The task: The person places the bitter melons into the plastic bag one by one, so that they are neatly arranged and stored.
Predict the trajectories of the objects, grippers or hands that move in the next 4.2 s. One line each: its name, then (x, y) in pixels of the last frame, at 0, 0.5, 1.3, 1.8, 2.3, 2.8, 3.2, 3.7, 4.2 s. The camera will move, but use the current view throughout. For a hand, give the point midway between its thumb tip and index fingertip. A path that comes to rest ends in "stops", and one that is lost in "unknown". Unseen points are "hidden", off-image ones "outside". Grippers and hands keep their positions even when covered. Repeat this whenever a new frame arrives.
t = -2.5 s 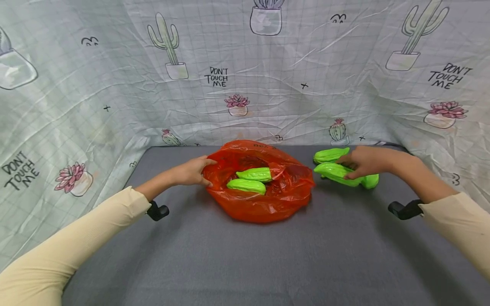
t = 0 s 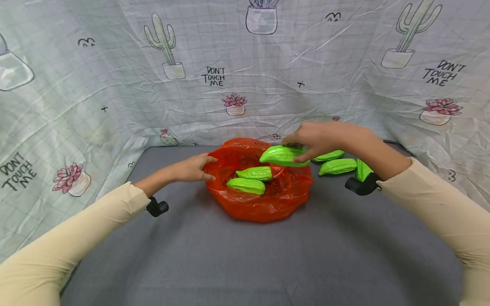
green bitter melon: (285, 156) (262, 156) (255, 170) (247, 173) (248, 172) (247, 163) (254, 153) stops
right hand: (287, 156) (263, 156) (255, 169) (244, 172) (245, 172) (246, 164) (256, 154) stops

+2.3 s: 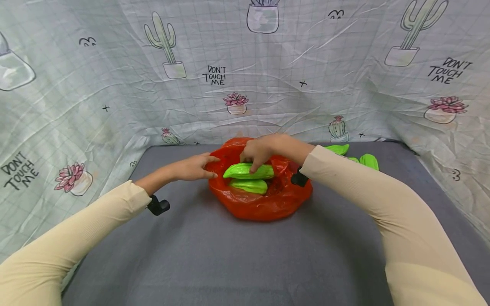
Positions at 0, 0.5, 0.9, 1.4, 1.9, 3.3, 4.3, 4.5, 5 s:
green bitter melon: (249, 172) (248, 163) (256, 153) (255, 152) (257, 154) (250, 161) (255, 164) stops
right hand: (246, 171) (247, 164) (258, 154) (257, 153) (260, 155) (251, 162) (256, 164) (256, 166) (256, 159)

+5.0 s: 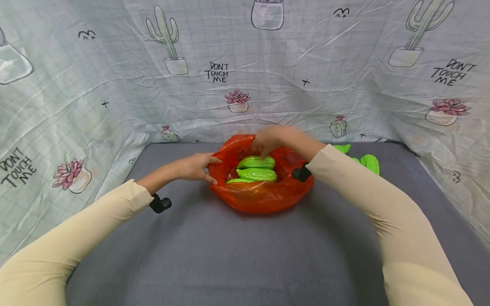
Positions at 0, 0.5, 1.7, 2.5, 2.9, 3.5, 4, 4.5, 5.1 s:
green bitter melon: (343, 165) (343, 165) (340, 166) (339, 165) (339, 165) (337, 165) (341, 165) (341, 160) (340, 154)
right hand: (258, 158) (301, 146) (341, 166) (338, 165) (338, 165) (337, 165) (342, 165) (342, 159) (343, 155)

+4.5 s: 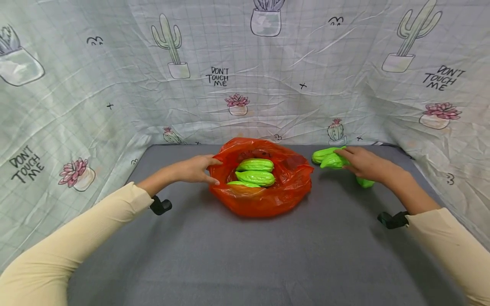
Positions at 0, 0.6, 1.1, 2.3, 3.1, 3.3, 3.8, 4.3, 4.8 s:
green bitter melon: (337, 161) (335, 155) (336, 149) (328, 149) (320, 145) (317, 145) (306, 143) (289, 144) (277, 142)
right hand: (338, 160) (339, 156) (338, 150) (330, 150) (319, 148) (316, 147) (305, 147) (287, 147) (273, 143)

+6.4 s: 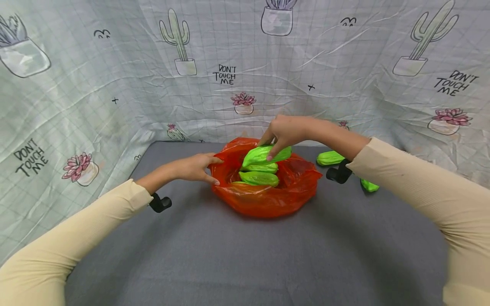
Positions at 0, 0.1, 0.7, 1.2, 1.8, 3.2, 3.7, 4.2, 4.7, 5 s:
green bitter melon: (266, 155) (266, 155) (261, 159) (259, 156) (260, 167) (262, 180) stops
green bitter melon: (370, 184) (370, 184) (370, 184) (370, 184) (370, 184) (370, 184) (370, 184) (373, 174) (366, 176) (367, 175)
right hand: (261, 155) (261, 155) (256, 159) (254, 157) (256, 167) (288, 152) (332, 155) (374, 171) (366, 180) (359, 178)

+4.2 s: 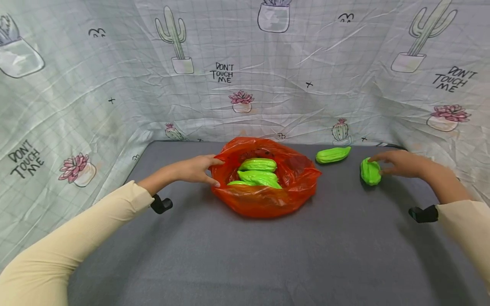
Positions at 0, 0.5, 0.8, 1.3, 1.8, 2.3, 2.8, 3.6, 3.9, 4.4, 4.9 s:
green bitter melon: (371, 172) (363, 174) (363, 173) (361, 170) (354, 172) (344, 172) (347, 155) (343, 144) (338, 144) (330, 140) (311, 142)
left hand: (220, 175) (221, 175) (220, 175) (220, 176) (222, 175) (221, 175) (221, 175) (223, 174) (223, 172) (223, 167) (218, 164)
right hand: (373, 169) (365, 177) (358, 175) (355, 172) (346, 175) (337, 175) (339, 158) (329, 148) (324, 149) (311, 146) (296, 147)

